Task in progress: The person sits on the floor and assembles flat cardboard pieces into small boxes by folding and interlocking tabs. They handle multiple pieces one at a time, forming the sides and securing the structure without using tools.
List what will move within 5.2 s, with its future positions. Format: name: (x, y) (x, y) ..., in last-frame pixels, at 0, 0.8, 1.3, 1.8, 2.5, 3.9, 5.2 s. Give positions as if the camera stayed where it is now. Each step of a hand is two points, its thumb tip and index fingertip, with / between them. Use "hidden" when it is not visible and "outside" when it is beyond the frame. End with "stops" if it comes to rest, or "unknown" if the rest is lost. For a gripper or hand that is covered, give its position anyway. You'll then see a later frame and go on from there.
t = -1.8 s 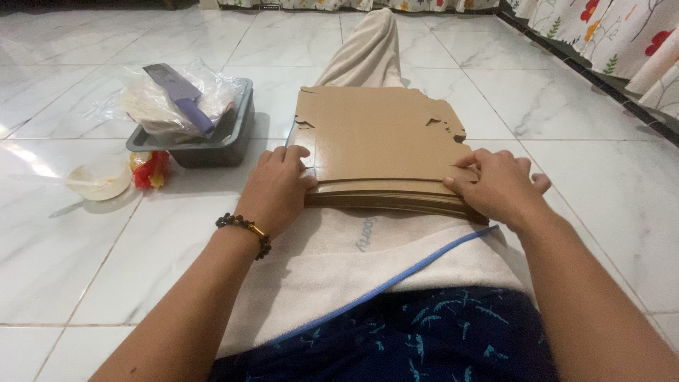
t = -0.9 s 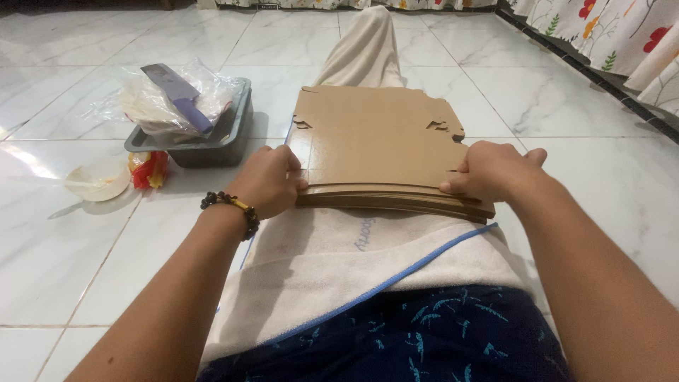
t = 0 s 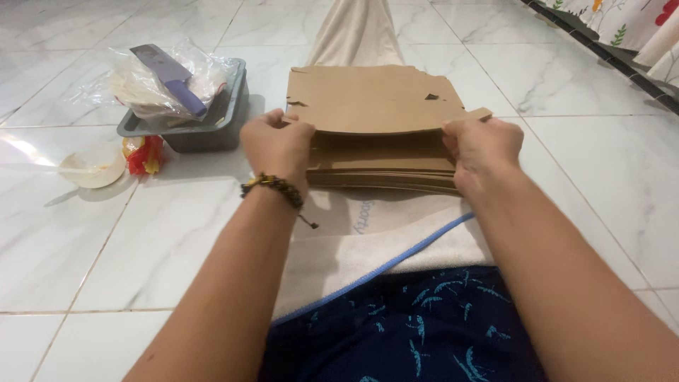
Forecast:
bunch of brown cardboard box blanks: (373, 101) (369, 108) (371, 107) (369, 107) (362, 107) (356, 109) (343, 122)
left hand: (308, 126)/(297, 114) (323, 133)/(271, 140) (316, 142)/(313, 131) (323, 130)/(318, 139) (332, 132)/(321, 131) (352, 160)/(361, 158) (379, 155)/(363, 146)
right hand: (443, 120)/(452, 113) (442, 135)/(443, 102) (438, 139)/(427, 125) (431, 140)/(448, 129) (424, 122)/(420, 89) (408, 166)/(397, 156) (407, 144)/(412, 141)

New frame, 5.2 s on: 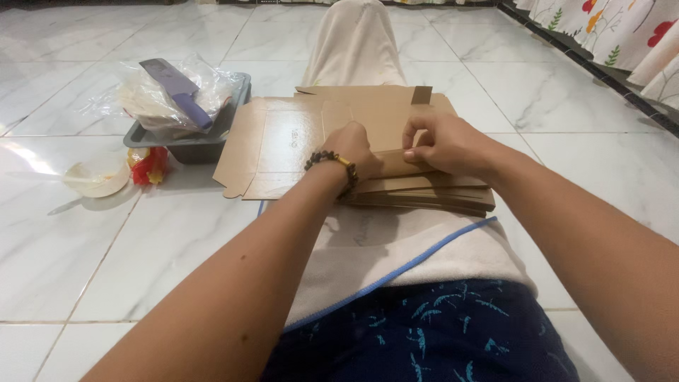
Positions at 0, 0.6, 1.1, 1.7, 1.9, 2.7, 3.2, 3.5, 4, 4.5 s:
bunch of brown cardboard box blanks: (345, 133) (350, 135) (350, 136) (347, 133) (347, 132) (354, 130) (356, 125) (357, 125) (359, 132) (356, 138)
left hand: (380, 166)/(364, 157) (374, 188)/(365, 174) (310, 199)/(325, 165) (309, 192)/(318, 169) (302, 190)/(313, 163) (325, 171)/(329, 178) (329, 169)/(341, 166) (332, 176)/(338, 172) (349, 166)/(332, 171) (269, 165)/(279, 177)
right hand: (407, 156)/(412, 153) (400, 173)/(404, 159) (399, 168)/(405, 152) (337, 200)/(340, 172) (341, 193)/(344, 170) (380, 160)/(371, 164) (369, 140)/(379, 142) (364, 169)/(364, 136) (392, 164)/(378, 158) (386, 173)/(365, 140)

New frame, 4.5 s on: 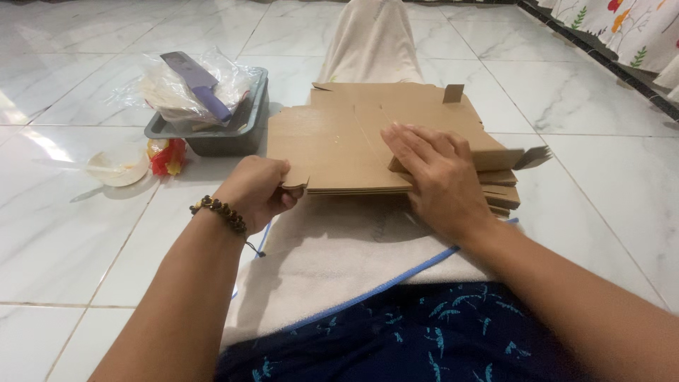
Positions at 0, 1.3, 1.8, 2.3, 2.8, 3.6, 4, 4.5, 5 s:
bunch of brown cardboard box blanks: (377, 136) (383, 129) (389, 131) (391, 128) (389, 126) (396, 134) (360, 133) (331, 125) (339, 133)
left hand: (287, 161)/(297, 174) (322, 160)/(318, 171) (316, 170)/(317, 173) (304, 160)/(305, 140) (314, 168)/(312, 162) (297, 178)/(289, 176) (266, 158)/(273, 156) (324, 143)/(313, 137) (309, 141)/(315, 147)
right hand: (408, 172)/(387, 138) (359, 152)/(365, 162) (347, 174)/(335, 152) (336, 179)/(335, 154) (356, 169)/(350, 168) (351, 176)/(339, 156) (364, 179)/(334, 169) (342, 182)/(318, 139) (400, 173)/(371, 166)

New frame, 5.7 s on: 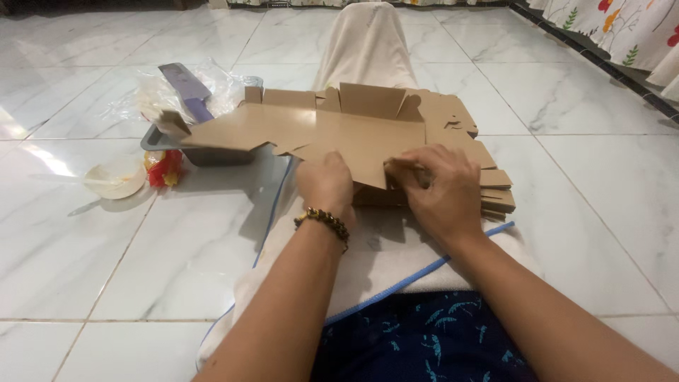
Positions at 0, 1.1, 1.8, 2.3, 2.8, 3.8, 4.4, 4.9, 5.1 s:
bunch of brown cardboard box blanks: (318, 129) (313, 138) (320, 145) (323, 135) (320, 126) (340, 138) (341, 136) (366, 129) (391, 134)
left hand: (335, 154)/(334, 150) (357, 170)/(351, 168) (333, 151)/(351, 147) (343, 137)/(352, 128) (349, 136)/(363, 127) (370, 165)/(364, 151) (371, 167)/(365, 154) (381, 162)/(371, 145) (373, 177)/(357, 124)
right hand: (394, 162)/(398, 163) (412, 137)/(413, 141) (431, 141)/(428, 134) (431, 183)/(431, 156) (400, 176)/(394, 116) (391, 134)/(407, 133) (408, 164)/(388, 145) (433, 153)/(421, 147) (447, 157)/(428, 143)

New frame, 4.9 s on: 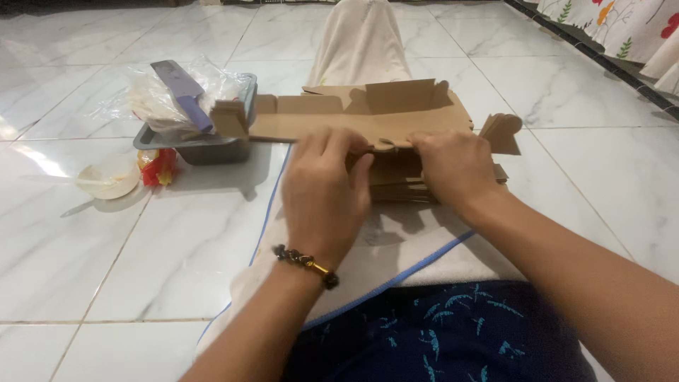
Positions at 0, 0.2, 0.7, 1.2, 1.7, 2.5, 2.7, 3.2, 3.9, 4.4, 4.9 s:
bunch of brown cardboard box blanks: (359, 124) (383, 129) (381, 131) (388, 124) (386, 119) (395, 117) (394, 118) (395, 126) (388, 126) stops
left hand: (373, 157)/(363, 141) (366, 173)/(348, 119) (341, 155)/(340, 160) (344, 149)/(335, 150) (348, 135)/(348, 129) (305, 130)/(285, 99) (310, 129)/(287, 113) (313, 137)/(288, 131) (324, 164)/(319, 166) (318, 164)/(314, 170) (265, 142)/(262, 128)
right hand: (426, 148)/(414, 142) (441, 151)/(421, 137) (426, 154)/(440, 154) (420, 172)/(424, 161) (394, 158)/(395, 110) (420, 140)/(423, 142) (417, 144)/(419, 145) (375, 166)/(365, 127) (370, 169)/(374, 166) (336, 170)/(345, 170) (338, 161)/(349, 167)

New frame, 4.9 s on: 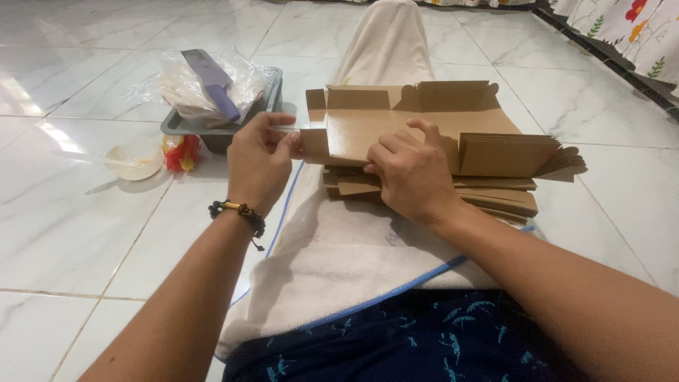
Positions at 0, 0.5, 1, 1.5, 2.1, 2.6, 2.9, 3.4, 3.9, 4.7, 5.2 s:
bunch of brown cardboard box blanks: (419, 127) (419, 129) (421, 121) (373, 132) (395, 124) (400, 132) (400, 133) (399, 127) (397, 126) (397, 130) (421, 122)
left hand: (295, 137)/(293, 123) (323, 161)/(320, 148) (324, 162)/(323, 148) (296, 152)/(299, 160) (368, 155)/(367, 165) (340, 173)/(338, 180) (364, 186)/(353, 186) (358, 168)/(353, 165) (383, 181)/(353, 168) (386, 183)/(340, 153) (371, 134)/(319, 145)
right hand: (366, 162)/(376, 168) (365, 168)/(375, 170) (391, 159)/(375, 139) (427, 165)/(425, 162) (414, 192)/(415, 163) (459, 194)/(463, 183) (457, 193)/(460, 185) (451, 175)/(453, 172) (442, 177)/(449, 175) (436, 183)/(458, 172) (388, 159)/(398, 174)

